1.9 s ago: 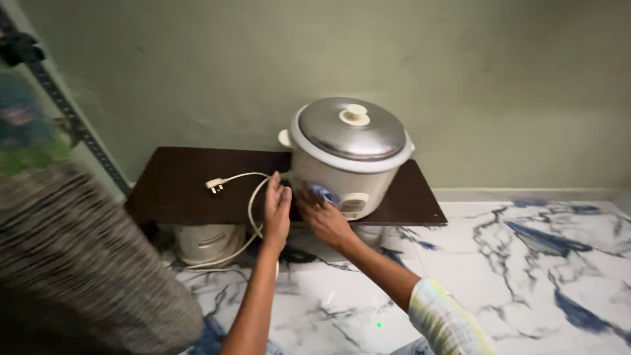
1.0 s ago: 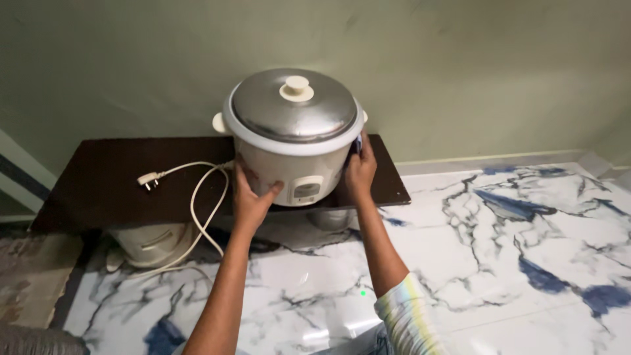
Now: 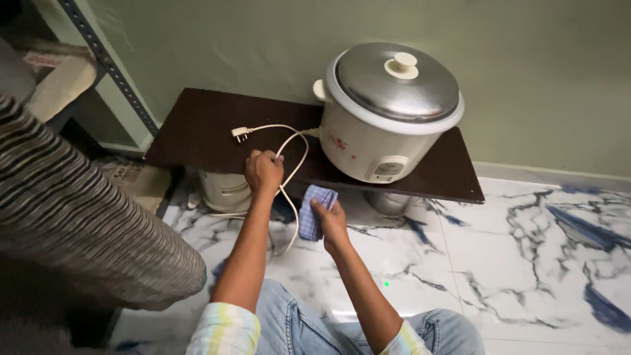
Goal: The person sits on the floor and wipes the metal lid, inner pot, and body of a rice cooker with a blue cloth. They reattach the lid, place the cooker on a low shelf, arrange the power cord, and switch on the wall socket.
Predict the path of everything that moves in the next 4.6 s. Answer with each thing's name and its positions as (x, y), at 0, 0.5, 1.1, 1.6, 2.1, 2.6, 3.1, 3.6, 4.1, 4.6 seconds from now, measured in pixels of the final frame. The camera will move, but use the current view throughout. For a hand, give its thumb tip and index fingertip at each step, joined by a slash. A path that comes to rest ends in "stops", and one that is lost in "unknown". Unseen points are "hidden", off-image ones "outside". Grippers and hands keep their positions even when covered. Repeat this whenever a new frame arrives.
blue checked cloth: (314, 210) (297, 216) (277, 150) (276, 202) (311, 197) (379, 177) (385, 198) (363, 203) (361, 196) (358, 217)
white power cord with plug: (281, 163) (259, 173) (256, 171) (267, 171) (269, 184) (259, 196) (277, 207) (312, 188) (323, 181) (330, 203)
left hand: (281, 157)/(274, 158) (256, 178)/(264, 187) (263, 203)/(270, 208) (275, 211)/(272, 219) (261, 216)/(264, 218) (251, 219)/(255, 221) (272, 222)/(270, 222) (295, 209)/(289, 201) (306, 183)/(303, 181) (318, 199)/(317, 196)
right hand: (313, 202)/(315, 198) (294, 204)/(296, 202) (286, 139)/(287, 134) (284, 199)/(276, 187) (324, 182)/(322, 173) (351, 170)/(405, 159) (369, 185)/(404, 190) (356, 190)/(360, 183) (347, 191)/(352, 186) (343, 212)/(339, 202)

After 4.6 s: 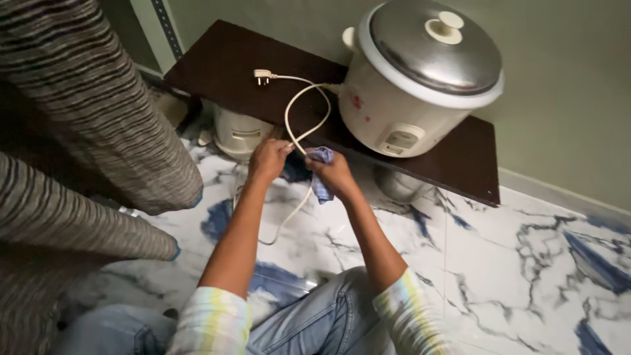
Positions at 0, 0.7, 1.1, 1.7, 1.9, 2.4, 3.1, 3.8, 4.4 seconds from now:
blue checked cloth: (321, 172) (270, 140) (279, 155) (365, 113) (405, 72) (458, 45) (459, 19) (463, 1) (447, 30)
white power cord with plug: (296, 141) (263, 140) (269, 125) (344, 68) (375, 62) (350, 49) outside outside (337, 10)
left hand: (287, 145)/(287, 143) (256, 168)/(260, 157) (251, 70)/(269, 78) (348, 69)/(356, 66) (380, 68)/(385, 67) (346, 76)/(345, 73) outside outside outside
right hand: (307, 162)/(307, 153) (257, 107)/(251, 103) (277, 158)/(270, 148) (367, 74)/(378, 57) (399, 31)/(425, 4) outside outside outside (431, 9)/outside

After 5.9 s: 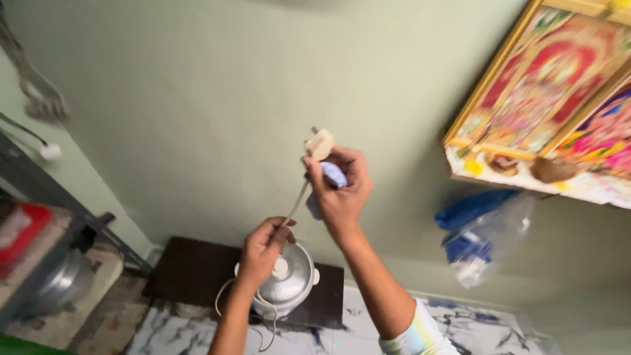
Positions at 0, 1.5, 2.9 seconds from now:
blue checked cloth: (327, 183) (337, 1) (354, 40)
white power cord with plug: (293, 210) (283, 120) (278, 106)
left hand: (287, 228)/(293, 223) (282, 130)/(287, 128) outside
right hand: (308, 157)/(327, 147) outside outside

